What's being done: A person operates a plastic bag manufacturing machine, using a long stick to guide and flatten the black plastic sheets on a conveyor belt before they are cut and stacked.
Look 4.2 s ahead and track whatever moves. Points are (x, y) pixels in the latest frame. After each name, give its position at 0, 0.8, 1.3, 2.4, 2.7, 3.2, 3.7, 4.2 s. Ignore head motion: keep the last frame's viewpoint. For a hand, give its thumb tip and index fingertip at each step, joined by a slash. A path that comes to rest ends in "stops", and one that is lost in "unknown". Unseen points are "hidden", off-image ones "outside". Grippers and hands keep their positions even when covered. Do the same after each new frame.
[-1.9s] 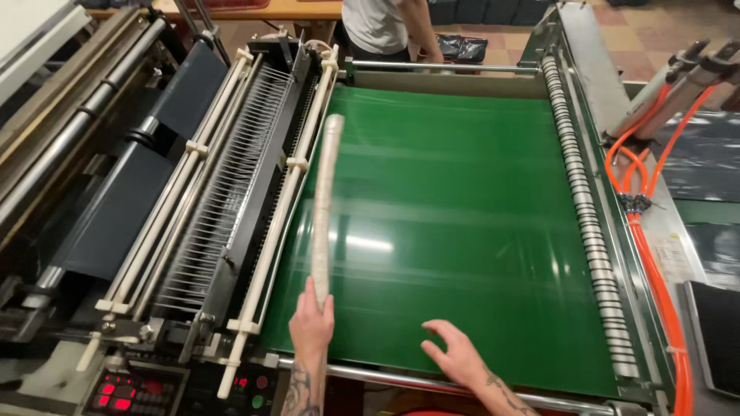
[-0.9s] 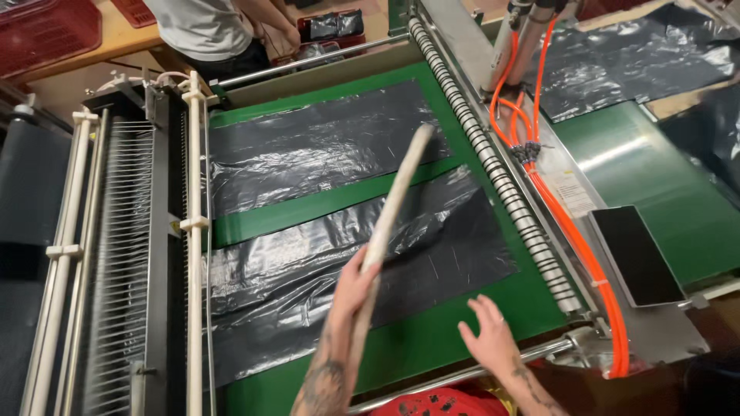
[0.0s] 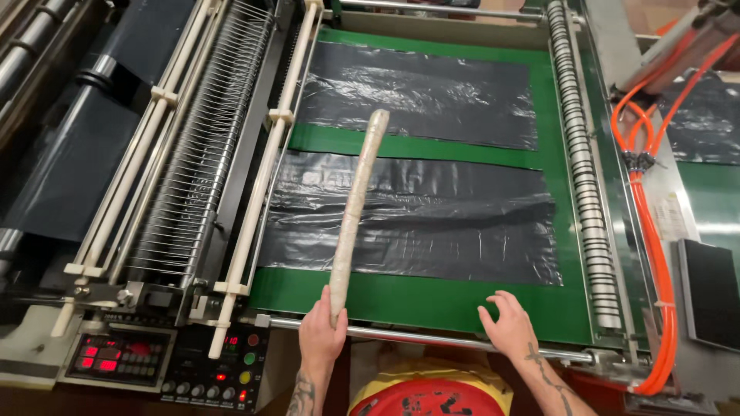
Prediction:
long white wrapped stick: (349, 231) (405, 175) (432, 197) (419, 173) (470, 199) (352, 215) (301, 168) (474, 191)
left hand: (343, 311)/(326, 287) (412, 182)/(397, 167) (430, 220)/(421, 195) (423, 193)/(410, 170) (471, 205)/(463, 188) (336, 296)/(324, 269) (312, 192)/(292, 170) (485, 194)/(472, 177)
right hand: (483, 309)/(489, 302) (409, 260)/(422, 234) (479, 309)/(489, 295) (422, 233)/(440, 211) (507, 256)/(526, 242) (441, 307)/(446, 294) (363, 295)/(354, 272) (500, 252)/(522, 237)

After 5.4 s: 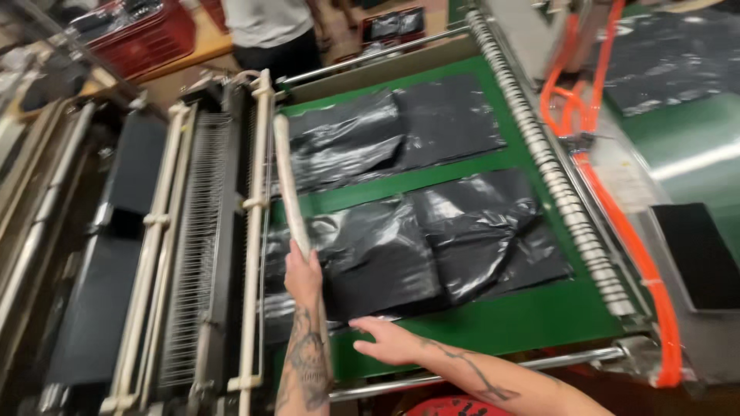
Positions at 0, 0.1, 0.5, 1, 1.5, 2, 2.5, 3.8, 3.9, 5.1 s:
long white wrapped stick: (299, 235) (335, 227) (449, 219) (331, 246) (272, 248) (440, 205) (379, 258) (444, 226) (427, 227) (422, 211)
left hand: (315, 251)/(292, 240) (347, 236)/(326, 223) (453, 227)/(444, 206) (339, 320)/(319, 298) (294, 278)/(269, 268) (449, 214)/(433, 196) (368, 339)/(354, 312) (441, 237)/(432, 221) (422, 263)/(411, 239) (431, 218)/(415, 203)
right hand: (355, 346)/(350, 322) (373, 304)/(375, 278) (520, 252)/(544, 249) (440, 321)/(441, 301) (362, 342)/(356, 319) (506, 250)/(531, 234) (493, 327)/(498, 309) (513, 284)/(535, 263) (505, 295)/(521, 272) (445, 250)/(447, 235)

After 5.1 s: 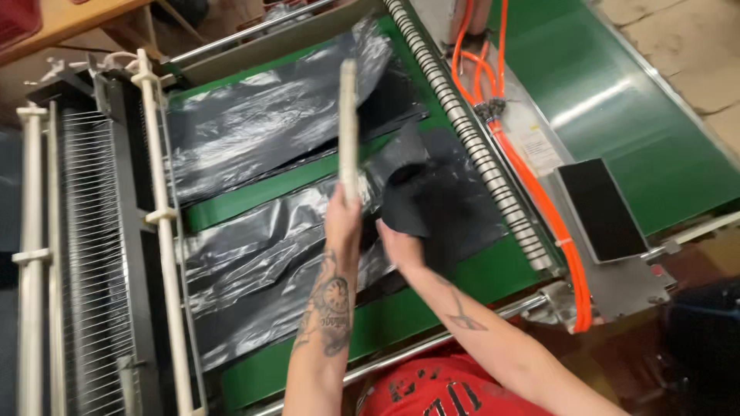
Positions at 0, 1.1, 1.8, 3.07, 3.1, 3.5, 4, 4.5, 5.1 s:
long white wrapped stick: (349, 191) (199, 271) (372, 202) (300, 185) (327, 183) (384, 179) (198, 249) (177, 261) (234, 244)
black plastic sheet: hidden hidden hidden (354, 232) (365, 234) (343, 249) (364, 235) (351, 239) (343, 241)
left hand: (359, 198)/(341, 183) (239, 303)/(208, 298) (372, 214)/(368, 203) (322, 196)/(297, 188) (344, 188)/(319, 180) (389, 182)/(381, 172) (234, 301)/(194, 288) (205, 286)/(165, 276) (267, 324)/(236, 310)
right hand: (377, 228)/(378, 213) (352, 311)/(347, 282) (440, 250)/(459, 225) (432, 269)/(439, 258) (434, 271)/(443, 264) (426, 287)/(435, 295) (423, 265)/(431, 237) (418, 267)/(424, 242) (412, 270)/(423, 236)

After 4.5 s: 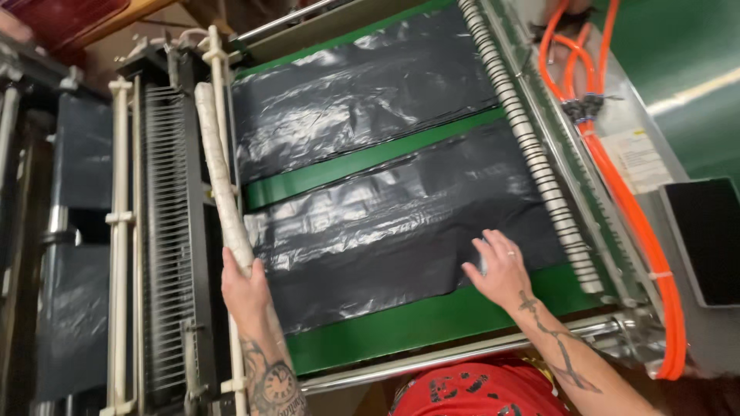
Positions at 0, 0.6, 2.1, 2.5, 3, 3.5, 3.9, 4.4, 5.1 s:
long white wrapped stick: (235, 235) (285, 223) (246, 261) (353, 183) (402, 202) (311, 250) (286, 263) (239, 233) (424, 193)
left hand: (257, 260)/(224, 247) (311, 303)/(284, 286) (283, 315)/(254, 304) (365, 192)/(345, 175) (394, 252)/(377, 222) (342, 344)/(316, 323) (326, 346)/(298, 334) (276, 277)/(245, 270) (421, 208)/(408, 190)
right hand: (466, 265)/(475, 240) (459, 269)/(475, 234) (427, 300)/(426, 284) (377, 250)/(388, 220) (479, 264)/(489, 246) (474, 262)/(485, 245) (471, 263)/(484, 242) (363, 336)/(349, 308) (506, 232)/(524, 217)

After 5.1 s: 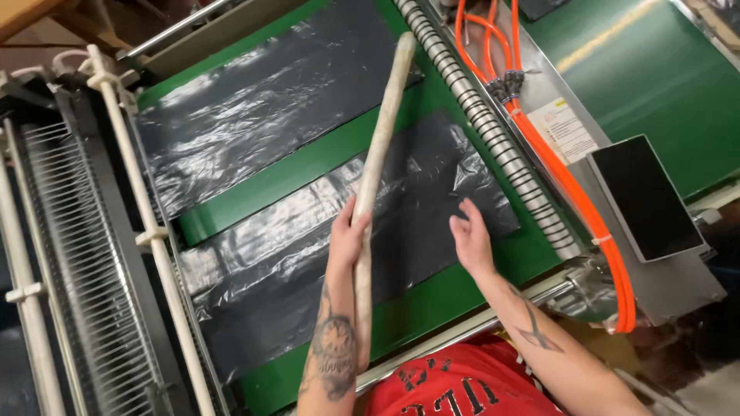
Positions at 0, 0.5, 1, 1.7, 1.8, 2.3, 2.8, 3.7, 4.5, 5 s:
long white wrapped stick: (368, 196) (254, 284) (211, 268) (373, 230) (352, 249) (189, 310) (309, 211) (248, 277) (332, 187) (337, 247)
left hand: (367, 213)/(351, 196) (297, 359)/(268, 349) (240, 285)/(208, 282) (380, 288)/(359, 261) (360, 329)/(340, 302) (248, 352)/(210, 350) (325, 211)/(298, 201) (298, 365)/(267, 357) (348, 196)/(324, 182) (348, 322)/(325, 297)
right hand: (454, 219)/(468, 201) (381, 295)/(375, 270) (296, 365)/(287, 330) (449, 256)/(460, 236) (447, 255)/(461, 233) (378, 305)/(376, 277) (347, 266)/(350, 240) (435, 292)/(438, 266) (385, 242)/(398, 211) (443, 291)/(446, 265)

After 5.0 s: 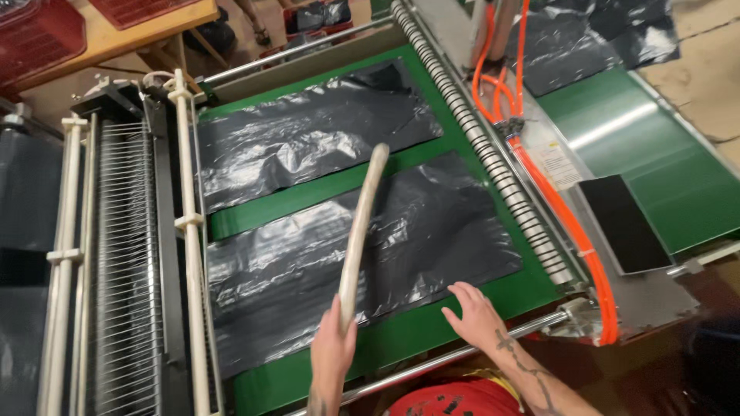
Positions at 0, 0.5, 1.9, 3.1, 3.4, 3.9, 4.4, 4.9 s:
long white wrapped stick: (355, 252) (227, 297) (267, 298) (376, 249) (270, 280) (212, 291) (377, 233) (312, 289)
left hand: (354, 322)/(337, 296) (279, 362)/(248, 357) (310, 375)/(279, 364) (378, 323)/(361, 299) (306, 364)/(280, 352) (247, 327)/(215, 318) (384, 234)/(368, 219) (324, 378)/(301, 358)
right hand: (445, 309)/(450, 287) (392, 315)/(394, 295) (470, 311)/(472, 303) (457, 312)/(462, 294) (451, 315)/(453, 298) (368, 352)/(360, 336) (440, 267)/(450, 242) (458, 323)/(462, 311)

